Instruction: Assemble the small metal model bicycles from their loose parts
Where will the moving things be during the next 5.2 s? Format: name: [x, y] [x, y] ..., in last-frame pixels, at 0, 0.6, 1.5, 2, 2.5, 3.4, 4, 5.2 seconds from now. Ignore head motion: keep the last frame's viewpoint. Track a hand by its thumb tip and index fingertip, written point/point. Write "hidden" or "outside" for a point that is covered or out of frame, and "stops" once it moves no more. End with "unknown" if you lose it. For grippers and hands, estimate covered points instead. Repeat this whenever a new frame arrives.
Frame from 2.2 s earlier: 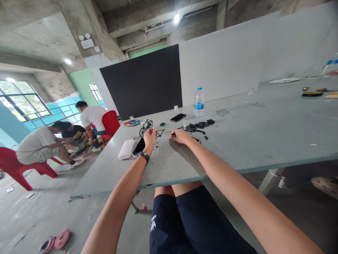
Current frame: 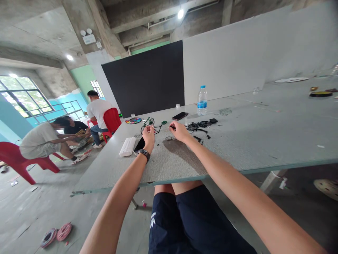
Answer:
small black model chain loop: [169, 138] [169, 138] [167, 140] [168, 139] [168, 138] [162, 141] [159, 142] [167, 137]
small black screwdriver: hidden [170, 134] [169, 133] [170, 132] [169, 134] [170, 131] [163, 137] [168, 131]
right hand: [169, 127]/[169, 127] [167, 136]/[168, 136] [164, 136]/[165, 137] [165, 135]/[166, 136] [161, 137]/[168, 140] [165, 131]/[165, 133] [160, 139]/[159, 137] [164, 133]/[164, 133]

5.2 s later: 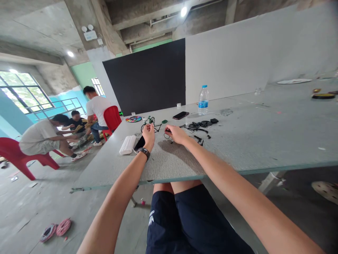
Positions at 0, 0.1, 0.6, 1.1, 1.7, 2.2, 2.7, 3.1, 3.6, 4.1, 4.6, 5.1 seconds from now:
dark green model bicycle frame: [157, 128] [157, 128] [158, 128] [159, 129] [164, 131] [166, 131] [163, 131] stops
small black model chain loop: [167, 136] [167, 136] [163, 140] [165, 139] [168, 143] [168, 141] [164, 136] [164, 136] [160, 142] [173, 138] [162, 142] [162, 142]
small black screwdriver: [168, 131] [167, 131] [166, 135] [170, 130] [169, 136] [169, 135] [169, 132] [168, 131] [164, 136] [177, 130] [165, 139] [165, 139]
left hand: [152, 124]/[152, 126] [152, 124]/[153, 126] [153, 124]/[154, 126] [153, 124]/[154, 126] [164, 128]/[164, 127] [166, 130]/[166, 129] [163, 129]/[163, 127] [162, 128]/[162, 128] [158, 126]/[158, 128] stops
right hand: [165, 132]/[164, 132] [165, 131]/[163, 132] [160, 138]/[160, 139] [165, 131]/[166, 133] [165, 139]/[168, 140] [166, 138]/[168, 140] [164, 134]/[165, 136] [164, 133]/[163, 134] [159, 138]/[158, 139] [175, 133]/[174, 134] [163, 143]/[164, 143] [162, 142]/[163, 142]

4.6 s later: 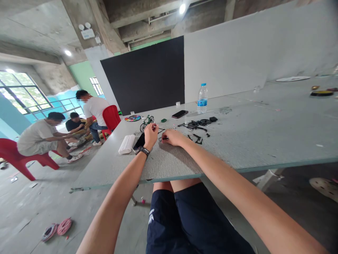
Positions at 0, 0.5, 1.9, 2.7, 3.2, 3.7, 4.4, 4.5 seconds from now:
small black model chain loop: [161, 140] [161, 140] [160, 140] [161, 141] hidden hidden [168, 139] [168, 139]
right hand: [163, 142]/[163, 141] [162, 141]/[162, 141] [157, 136]/[156, 137] [161, 143]/[161, 140] [160, 143]/[160, 143] [160, 145]/[160, 144] [167, 133]/[168, 134] [175, 127]/[175, 129]

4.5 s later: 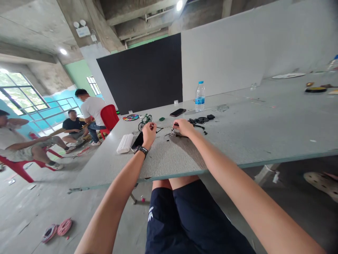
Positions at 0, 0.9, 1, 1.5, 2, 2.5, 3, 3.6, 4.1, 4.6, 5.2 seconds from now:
bunch of black model wheels and parts: [198, 121] [198, 121] [198, 121] [198, 121] [198, 121] [198, 121] [198, 121] [198, 121] [198, 121] [188, 123] [178, 126]
right hand: [173, 126]/[173, 127] [170, 133]/[171, 134] [170, 131]/[171, 133] [170, 132]/[170, 133] [185, 129]/[188, 127] [171, 133]/[169, 132] [172, 127]/[170, 129] [168, 131]/[169, 133] [177, 124]/[178, 127] unknown

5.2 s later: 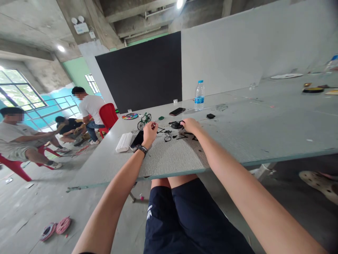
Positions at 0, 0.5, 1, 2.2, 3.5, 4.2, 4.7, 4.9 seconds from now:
bunch of black model wheels and parts: [177, 125] [175, 125] [171, 129] [171, 129] hidden hidden hidden hidden
right hand: [182, 122]/[182, 125] [179, 126]/[181, 129] [173, 128]/[173, 130] [169, 120]/[168, 121] [167, 122]/[163, 122] stops

